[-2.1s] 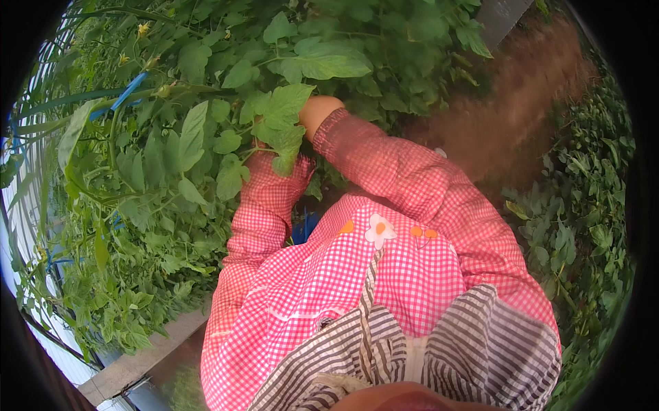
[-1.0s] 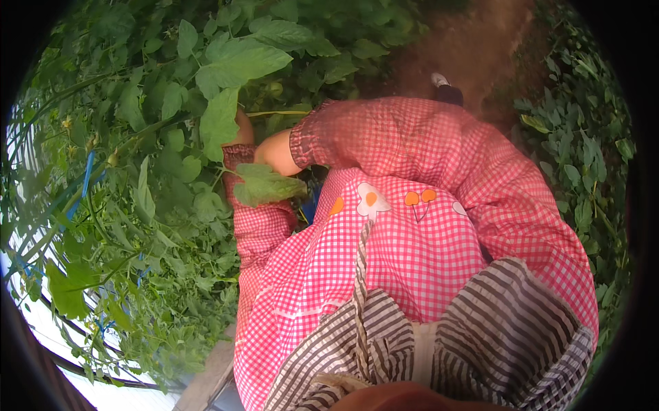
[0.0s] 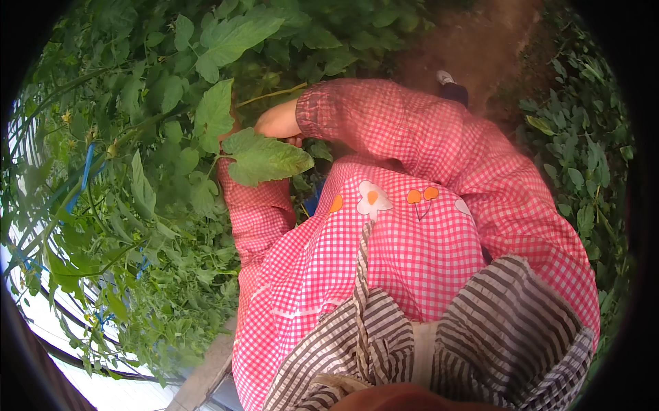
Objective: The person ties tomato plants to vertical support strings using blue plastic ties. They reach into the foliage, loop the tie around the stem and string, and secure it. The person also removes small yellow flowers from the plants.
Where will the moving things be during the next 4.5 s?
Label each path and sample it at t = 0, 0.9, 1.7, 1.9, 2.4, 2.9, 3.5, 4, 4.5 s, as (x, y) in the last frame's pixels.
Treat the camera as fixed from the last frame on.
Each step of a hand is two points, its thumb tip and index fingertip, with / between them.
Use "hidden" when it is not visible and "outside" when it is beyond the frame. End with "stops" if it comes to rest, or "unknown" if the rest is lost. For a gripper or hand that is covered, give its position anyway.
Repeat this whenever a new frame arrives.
yellow plastic tie: (270, 95) (315, 140) (322, 159) (321, 153) (293, 146) (296, 199) (285, 181) (332, 127) (354, 111)
small green tomatoes: hidden hidden hidden hidden hidden hidden (293, 107) (381, 84) (396, 83)
left hand: (238, 93)/(219, 80) (285, 139)/(278, 130) (268, 168)/(280, 155) (277, 170)/(242, 147) (239, 158)/(190, 168) (254, 183)/(201, 167) (242, 168)/(195, 150) (324, 153)/(321, 140) (386, 149)/(386, 134)
right hand: (254, 145)/(264, 154) (300, 140)/(289, 141) (334, 154)/(338, 160) (334, 148)/(336, 154) (303, 97)/(293, 100) (274, 109)/(271, 113) (284, 107)/(276, 114) (362, 76)/(355, 79) (376, 76)/(375, 74)

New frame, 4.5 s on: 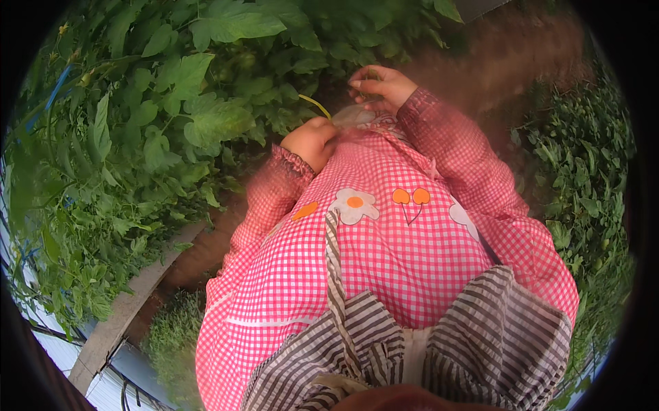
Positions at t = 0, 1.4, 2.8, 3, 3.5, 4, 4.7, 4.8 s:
yellow plastic tie: (317, 105) hidden (286, 80) hidden hidden hidden (209, 47) (211, 48)
left hand: (332, 147)/(337, 135) (343, 147)/(339, 139) (288, 108)/(285, 90) (283, 99)/(281, 81) (256, 68)/(263, 57) (178, 88)/(184, 76) (178, 76)/(186, 60) (178, 76)/(185, 59)
right hand: (352, 84)/(351, 81) (347, 134)/(349, 102) (224, 15)/(223, 12) (223, 14)/(223, 11) (257, 58)/(259, 54) (269, 88)/(274, 90) (253, 37)/(249, 39) (254, 31)/(248, 32)

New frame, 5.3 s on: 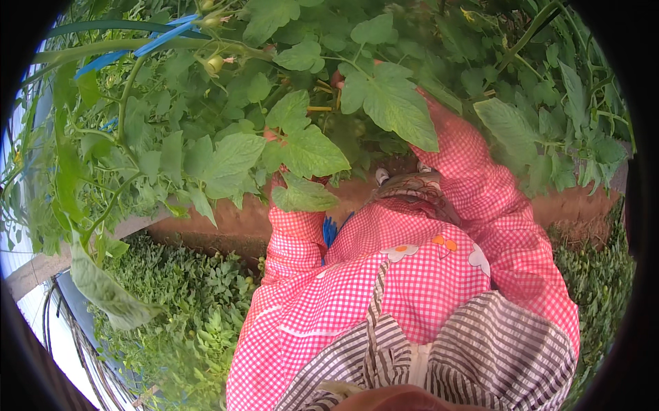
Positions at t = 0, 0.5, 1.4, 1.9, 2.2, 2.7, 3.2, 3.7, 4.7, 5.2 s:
yellow plastic tie: (321, 108) (322, 102) (300, 92) (297, 76) (302, 90) (300, 100) (298, 97) (294, 99) (302, 103) (301, 102)
left hand: (282, 118)/(297, 99) (289, 92)/(312, 74) (258, 85)/(252, 76) (257, 62)/(245, 63) (255, 66)/(262, 62) (257, 84)/(256, 77) (261, 86)/(258, 78) (254, 81)/(259, 72) (266, 103)/(258, 103) (258, 94)/(259, 98)
right hand: (357, 89)/(344, 77) (316, 89)/(305, 81) (287, 61)/(292, 61) (265, 57)/(267, 50) (259, 66)/(264, 62) (261, 70)/(259, 69) (269, 76)/(268, 71) (259, 75)/(260, 72) (268, 85)/(260, 82) (274, 68)/(269, 65)

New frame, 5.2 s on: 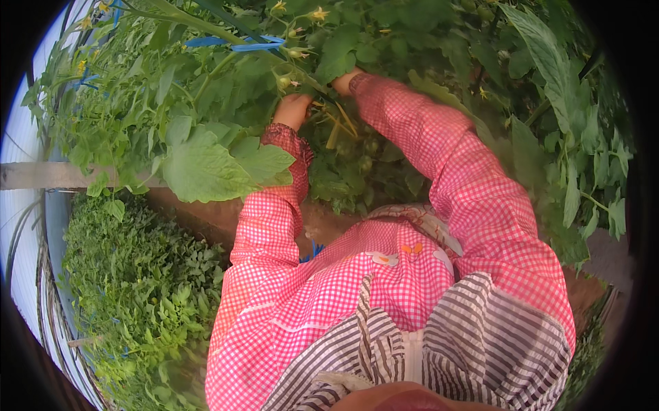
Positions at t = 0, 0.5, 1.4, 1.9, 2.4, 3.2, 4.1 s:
left hand: (309, 98)/(308, 102) (318, 91)/(321, 89) (321, 97)/(313, 80) (322, 97)/(315, 85) (319, 122)/(317, 110) (343, 271)/(346, 265) (311, 268)/(311, 265)
right hand: (329, 80)/(325, 77) (322, 80)/(318, 79) (324, 89)/(317, 81) (330, 96)/(330, 92) (328, 97)/(323, 91) (370, 266)/(369, 253) (376, 274)/(377, 268)

